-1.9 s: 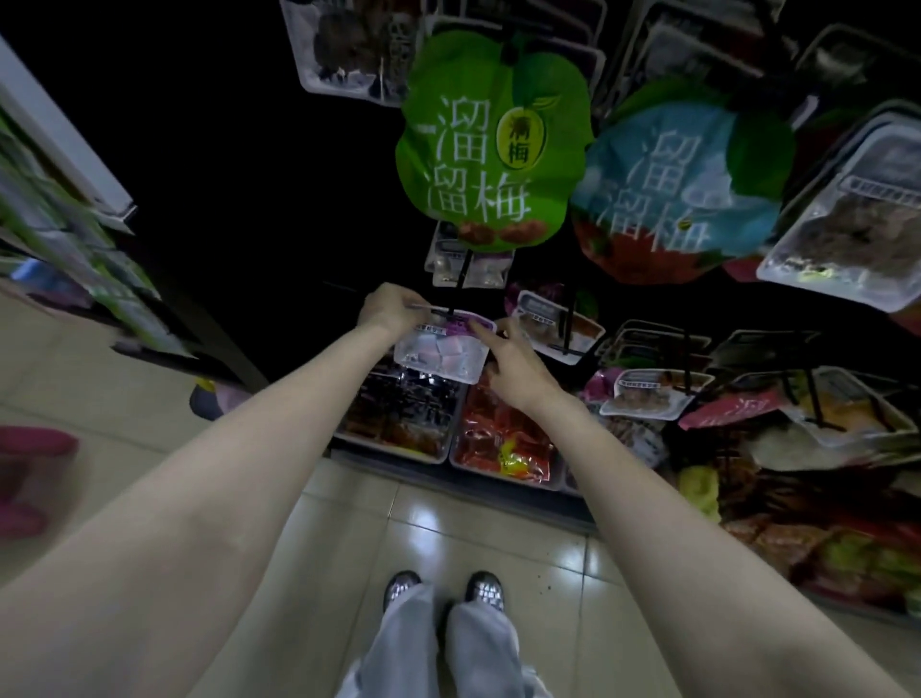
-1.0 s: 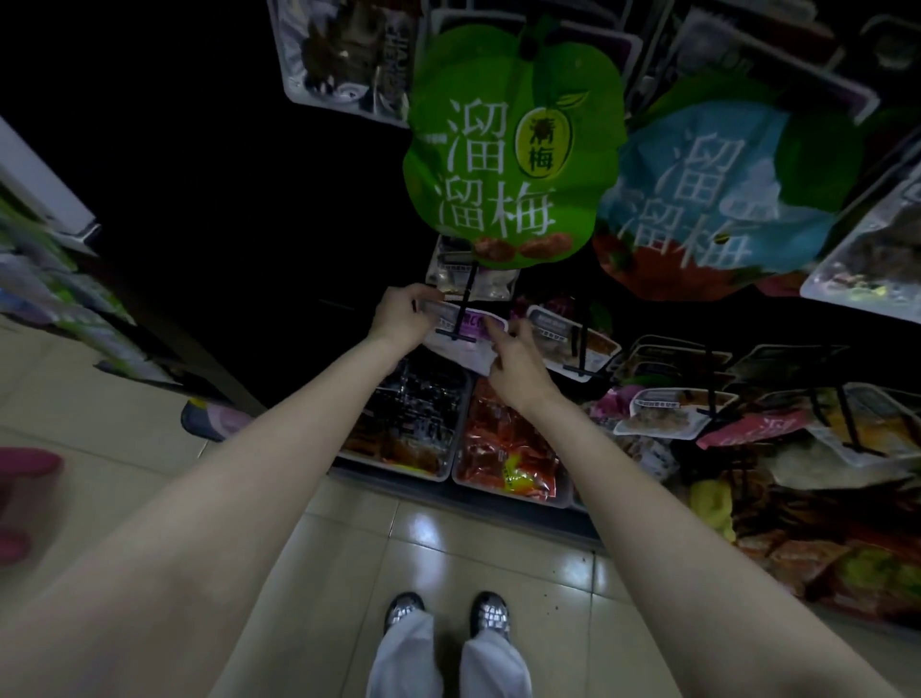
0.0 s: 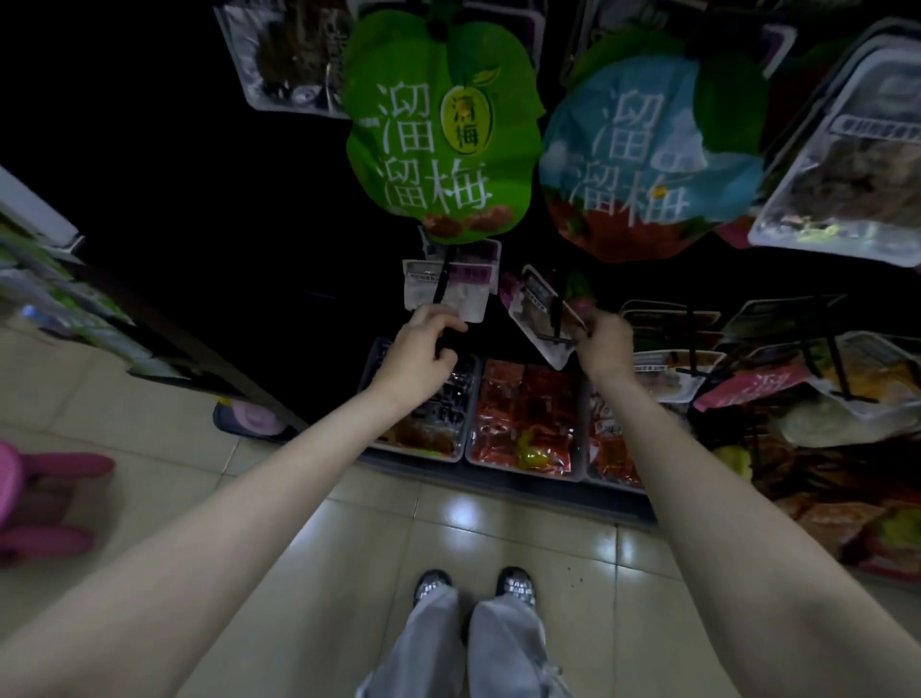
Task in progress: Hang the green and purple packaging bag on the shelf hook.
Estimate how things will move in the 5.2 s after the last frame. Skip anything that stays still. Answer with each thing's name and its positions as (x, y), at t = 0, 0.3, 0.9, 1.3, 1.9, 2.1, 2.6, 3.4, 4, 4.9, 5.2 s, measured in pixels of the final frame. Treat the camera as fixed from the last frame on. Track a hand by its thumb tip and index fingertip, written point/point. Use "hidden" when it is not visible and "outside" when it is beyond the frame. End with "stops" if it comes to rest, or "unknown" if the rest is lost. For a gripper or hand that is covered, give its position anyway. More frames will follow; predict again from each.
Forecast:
orange-label dried plum packet: (547, 315) (534, 414) (375, 281) (275, 104) (281, 27) (293, 60) (293, 60) (293, 60) hidden hidden hidden
orange-label dried plum packet: (671, 376) (671, 376) (671, 376) (671, 376) (671, 376) (671, 376) (671, 376) (702, 449) (343, 97) (229, 75) (225, 75)
left hand: (444, 344)/(460, 324) (453, 341)/(465, 319) (310, 217)/(290, 216) (155, 13)/outside (228, 145)/(202, 56) (315, 238)/(319, 186) (583, 392)/(605, 362) (677, 429)/(681, 370) (203, 6)/outside (197, 106)/outside (204, 105)/outside
right hand: (573, 328)/(573, 316) (580, 390)/(575, 384) (422, 235)/(391, 214) (282, 43)/outside (314, 103)/outside (472, 245)/(452, 177) (742, 411)/(741, 368) (752, 415)/(739, 407) (432, 62)/outside (295, 65)/outside (307, 90)/outside

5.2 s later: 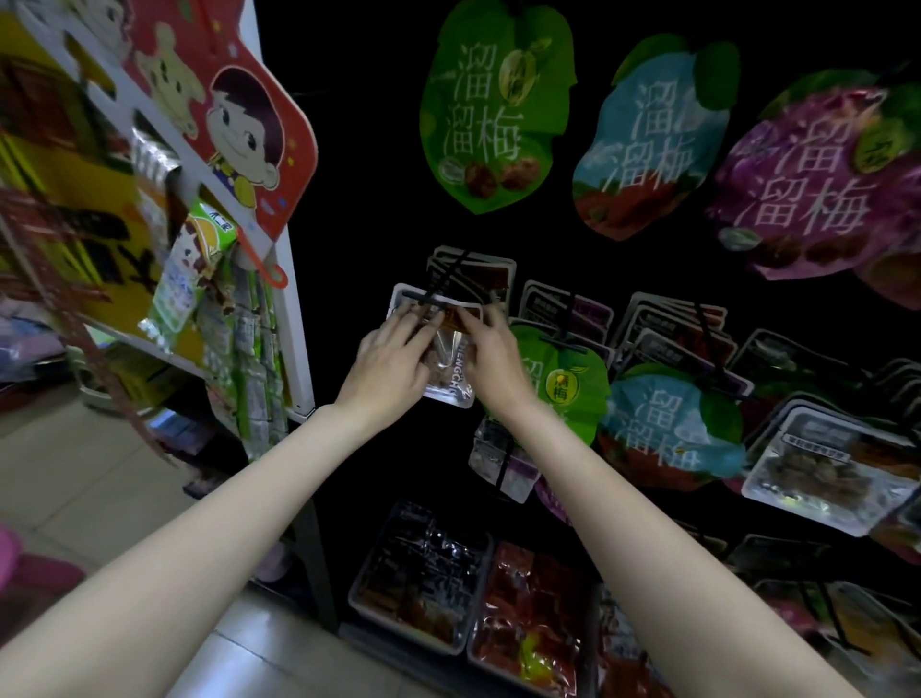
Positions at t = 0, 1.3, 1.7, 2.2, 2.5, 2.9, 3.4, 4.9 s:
orange-label dried plum packet: (439, 345) (442, 327) (490, 330) stops
green plum-shaped pouch: (561, 383) (561, 383) (561, 383) (545, 393) (589, 431) (682, 369) (491, 98) (492, 108)
left hand: (419, 355)/(435, 299) (422, 368)/(430, 319) (455, 401)/(472, 366) (464, 409)/(482, 369) (462, 391)/(480, 349) (525, 268)/(517, 219) (459, 21)/outside (620, 335)/(648, 298)
right hand: (478, 357)/(458, 304) (470, 356)/(477, 297) (587, 418)/(612, 388) (571, 383)/(598, 375) (587, 401)/(593, 388) (725, 249)/(717, 237) (540, 33)/outside (762, 401)/(762, 365)

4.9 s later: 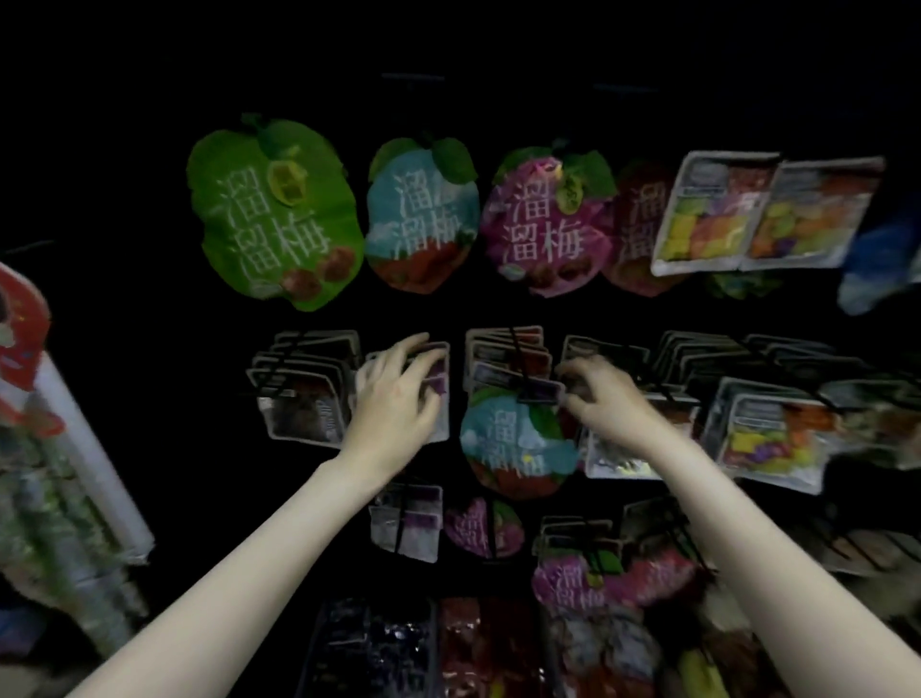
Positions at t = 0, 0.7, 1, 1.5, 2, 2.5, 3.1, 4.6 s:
blue plum-shaped pouch: (518, 440) (559, 511) (519, 355) (444, 231) (445, 231) (427, 227) stops
orange-label dried plum packet: (627, 449) (627, 449) (627, 449) (627, 449) (627, 449) (627, 449) (627, 449) (605, 534)
left hand: (431, 377)/(446, 340) (453, 399)/(453, 366) (462, 298)/(457, 270) (414, 211)/(404, 147) (406, 211)/(408, 154) (403, 231)/(405, 175) (504, 367)/(515, 334) (539, 484)/(541, 484)
right hand: (560, 397)/(556, 368) (571, 442)/(574, 452) (555, 285)/(541, 258) (481, 166)/(447, 127) (490, 167)/(463, 130) (464, 197)/(444, 140) (668, 345)/(640, 328) (626, 523)/(602, 473)

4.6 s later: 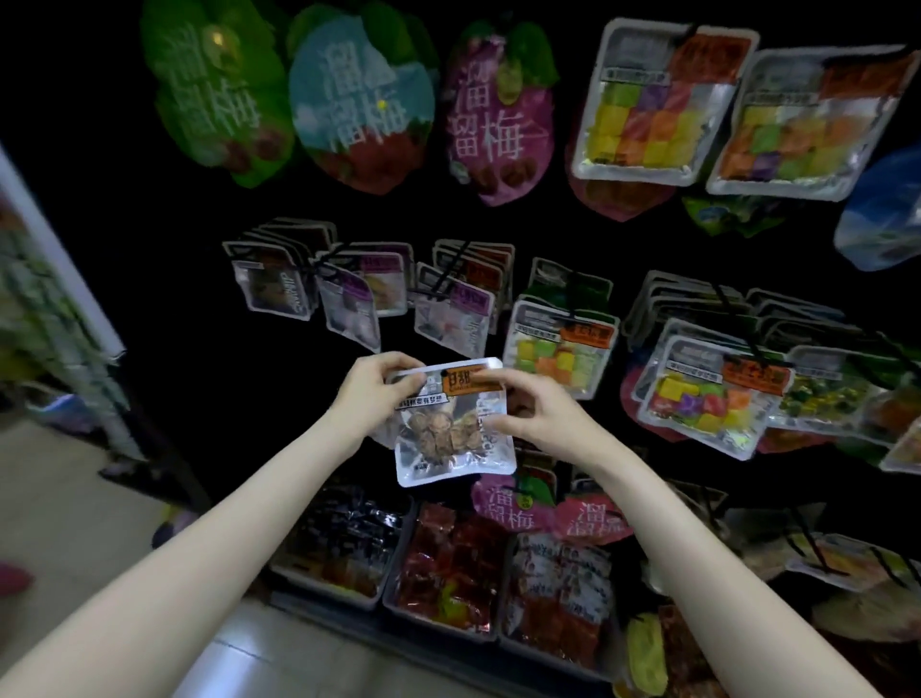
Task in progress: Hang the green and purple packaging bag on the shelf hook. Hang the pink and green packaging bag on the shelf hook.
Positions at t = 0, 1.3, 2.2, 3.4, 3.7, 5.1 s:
orange-label dried plum packet: (453, 422) (238, 288) (262, 283) stops
white and purple candy packet: (348, 304) (348, 304) (348, 304) (347, 465) (340, 446) hidden
white and purple candy packet: (453, 311) (453, 311) (453, 311) (453, 311) (453, 311) (418, 338)
left hand: (424, 373)/(425, 373) (226, 303)/(234, 252) (272, 333)/(289, 295) (318, 448)/(343, 417) (325, 446)/(344, 417) (369, 333)/(368, 297)
right hand: (477, 417)/(466, 367) (266, 290)/(260, 257) (355, 329)/(392, 308) (380, 458)/(360, 431) (375, 446)/(365, 416) (425, 353)/(419, 345)

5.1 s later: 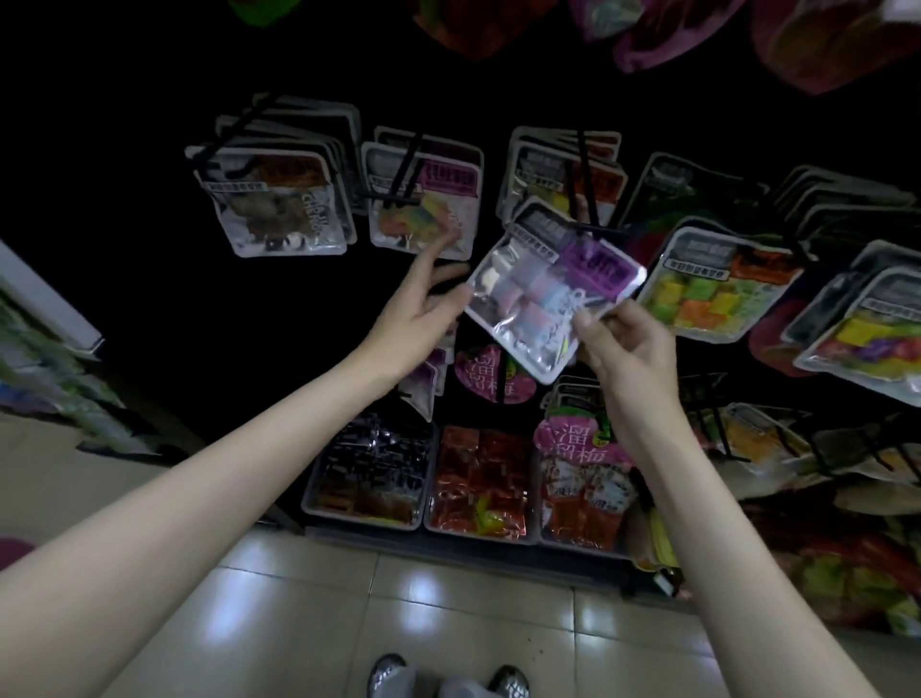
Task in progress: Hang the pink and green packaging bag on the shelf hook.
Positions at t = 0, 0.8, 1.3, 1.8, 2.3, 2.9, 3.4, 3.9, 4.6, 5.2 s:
white and purple candy packet: (551, 289) (407, 424) (409, 402) (406, 381) stops
pink and green plum pouch: (495, 374) (495, 374) (495, 374) (495, 372) (501, 418) (562, 330) (572, 196) outside outside outside
left hand: (474, 284)/(461, 227) (377, 440)/(386, 384) (375, 440)/(388, 383) (404, 405)/(412, 371) (413, 422)/(418, 391) (546, 336)/(535, 224) (553, 147)/outside outside outside outside
right hand: (572, 313)/(571, 304) (442, 414)/(416, 387) (438, 403)/(424, 369) (518, 370)/(517, 339) (532, 411)/(523, 395) (662, 262)/(679, 210) (710, 117)/(740, 18) outside outside outside

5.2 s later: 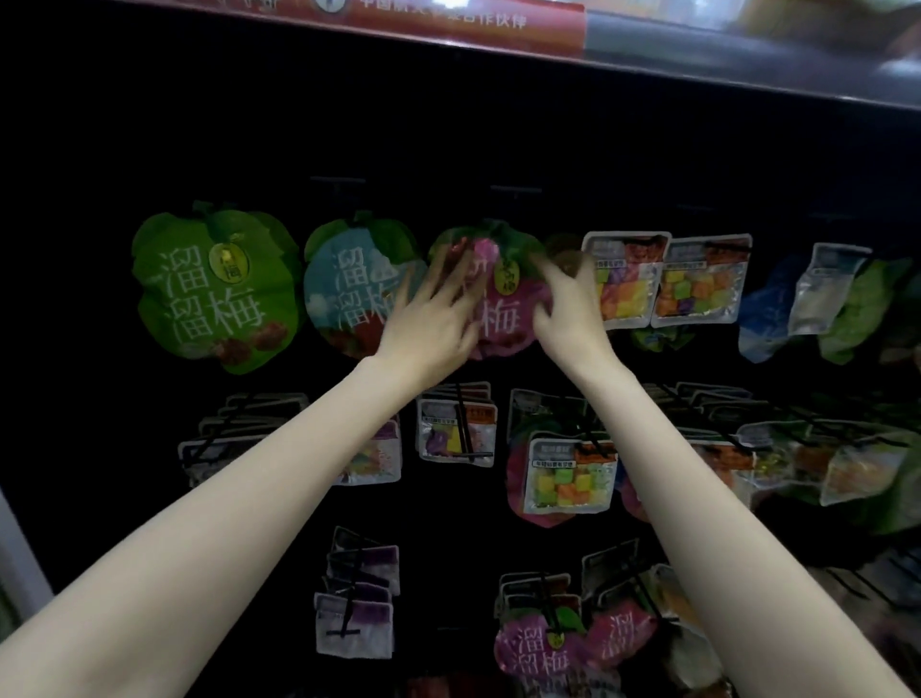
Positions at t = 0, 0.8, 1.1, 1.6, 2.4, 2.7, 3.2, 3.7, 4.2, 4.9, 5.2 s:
pink and green plum pouch: (494, 288) (522, 293) (522, 293) (522, 293) (522, 293) (522, 293) (522, 293) hidden hidden hidden hidden
pink and green plum pouch: (541, 645) (541, 645) (554, 641) (540, 646) (552, 532) (533, 380) (513, 339) (503, 308) (508, 311) (501, 297) (505, 303)
left hand: (481, 317)/(488, 266) (543, 525)/(542, 504) (545, 636)/(544, 604) (527, 681)/(531, 656) (542, 525)/(516, 465) (523, 372)/(511, 300) (506, 311)/(489, 242) (514, 288)/(499, 231) (505, 292)/(503, 238) (510, 272)/(496, 225) (514, 282)/(501, 233)
right hand: (543, 299)/(530, 251) (627, 505)/(612, 506) (593, 643)/(584, 607) (583, 656)/(576, 663) (600, 507)/(598, 447) (575, 353)/(571, 296) (552, 295)/(544, 254) (530, 270)/(514, 234) (545, 281)/(535, 243) (532, 260)/(521, 224) (537, 275)/(524, 238)

